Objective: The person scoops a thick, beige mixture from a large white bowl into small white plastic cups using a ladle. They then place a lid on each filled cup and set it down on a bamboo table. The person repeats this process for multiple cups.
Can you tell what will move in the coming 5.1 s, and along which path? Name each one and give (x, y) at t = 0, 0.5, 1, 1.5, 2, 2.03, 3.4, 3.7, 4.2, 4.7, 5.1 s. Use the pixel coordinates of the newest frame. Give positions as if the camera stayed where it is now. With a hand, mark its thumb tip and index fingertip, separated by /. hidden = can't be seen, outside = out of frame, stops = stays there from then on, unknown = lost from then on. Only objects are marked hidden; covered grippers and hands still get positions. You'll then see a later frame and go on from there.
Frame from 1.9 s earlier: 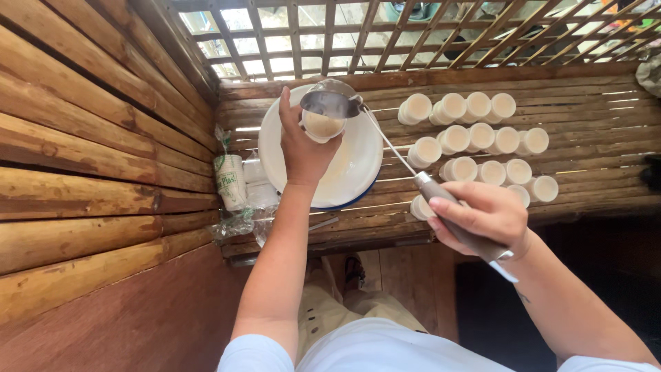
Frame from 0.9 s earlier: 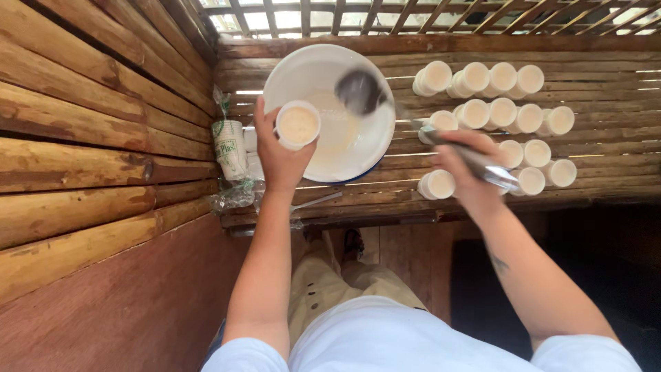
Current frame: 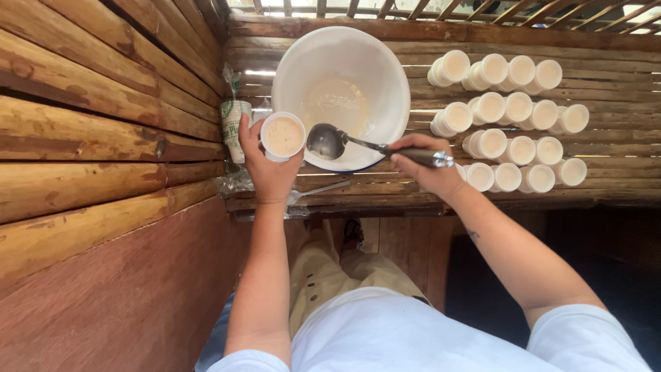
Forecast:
metal ladle with dark handle: (378, 149) (374, 130) (368, 131) (369, 135) (349, 157) (347, 163) (386, 129) (365, 108) stops
small white plastic cup: (282, 136) (272, 146) (272, 164) (282, 170) (283, 167) (283, 169) (265, 164) (255, 163) (238, 152) (250, 140) (296, 121)
left hand: (304, 143)/(243, 113) (293, 152)/(230, 125) (291, 168)/(234, 148) (292, 171)/(254, 158) (297, 169)/(258, 156) (297, 169)/(257, 156) (288, 165)/(226, 155) (278, 164)/(215, 154) (262, 154)/(195, 142) (273, 144)/(212, 125) (315, 131)/(263, 98)
right hand: (394, 158)/(392, 149) (399, 126)/(399, 123) (392, 127)/(393, 124) (389, 144)/(386, 136) (365, 187)/(365, 176) (363, 191)/(364, 179) (412, 139)/(413, 136) (391, 146)/(386, 147) (278, 139)/(273, 131) (313, 116)/(316, 114) (318, 122)/(300, 109)

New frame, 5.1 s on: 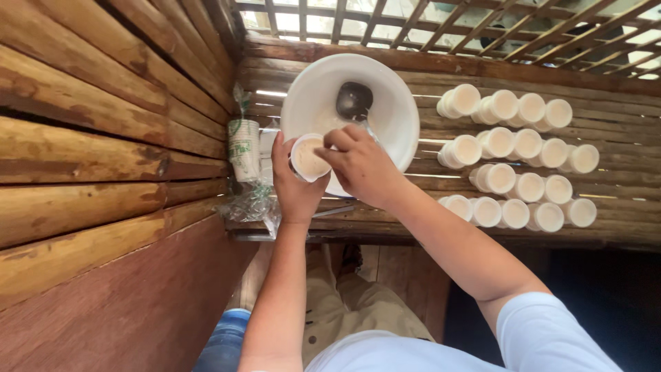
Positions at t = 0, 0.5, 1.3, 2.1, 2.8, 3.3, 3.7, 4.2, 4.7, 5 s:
small white plastic cup: (311, 157) (286, 156) (277, 158) (354, 148) (450, 196) (469, 258) (404, 272) (315, 273) (302, 268) (300, 267)
left hand: (329, 168)/(279, 132) (306, 162)/(250, 133) (296, 167)/(240, 136) (367, 162)/(332, 116) (451, 211)/(443, 161) (465, 270)/(467, 235) (410, 278)/(385, 254) (326, 273)/(290, 261) (314, 268)/(275, 253) (313, 266)/(273, 253)
right hand: (334, 162)/(318, 149) (334, 156)/(322, 149) (312, 177)/(309, 170) (377, 146)/(373, 135) (547, 224)/(559, 233) (495, 235)/(507, 216) (425, 232)/(427, 225) (306, 207)/(290, 190) (300, 201)/(289, 185) (301, 201)/(291, 181)

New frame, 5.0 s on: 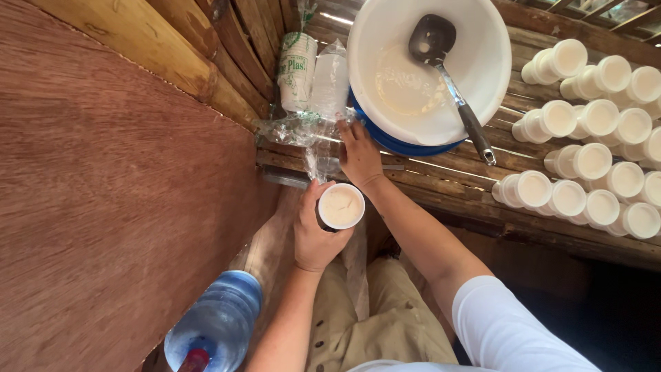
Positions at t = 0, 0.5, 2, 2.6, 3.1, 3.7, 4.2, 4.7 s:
small white plastic cup: (340, 207) (339, 205) outside outside outside (530, 255) (485, 205) (481, 198)
round translucent cup lid: hidden hidden outside outside outside (530, 252) (485, 202) (482, 197)
small metal spoon: (335, 165) (335, 165) (335, 165) (335, 165) (335, 165) (335, 165) (335, 165) (346, 182)
left hand: (353, 213)/(313, 178) (350, 212)/(312, 177) (636, 250)/(615, 229) outside outside (508, 230)/(495, 232) (413, 200)/(403, 191) (336, 200)/(332, 192)
right hand: (345, 148)/(340, 119) (332, 137)/(332, 128) outside outside outside (537, 253)/(528, 246) (490, 205)/(489, 207) (380, 183)/(377, 171)

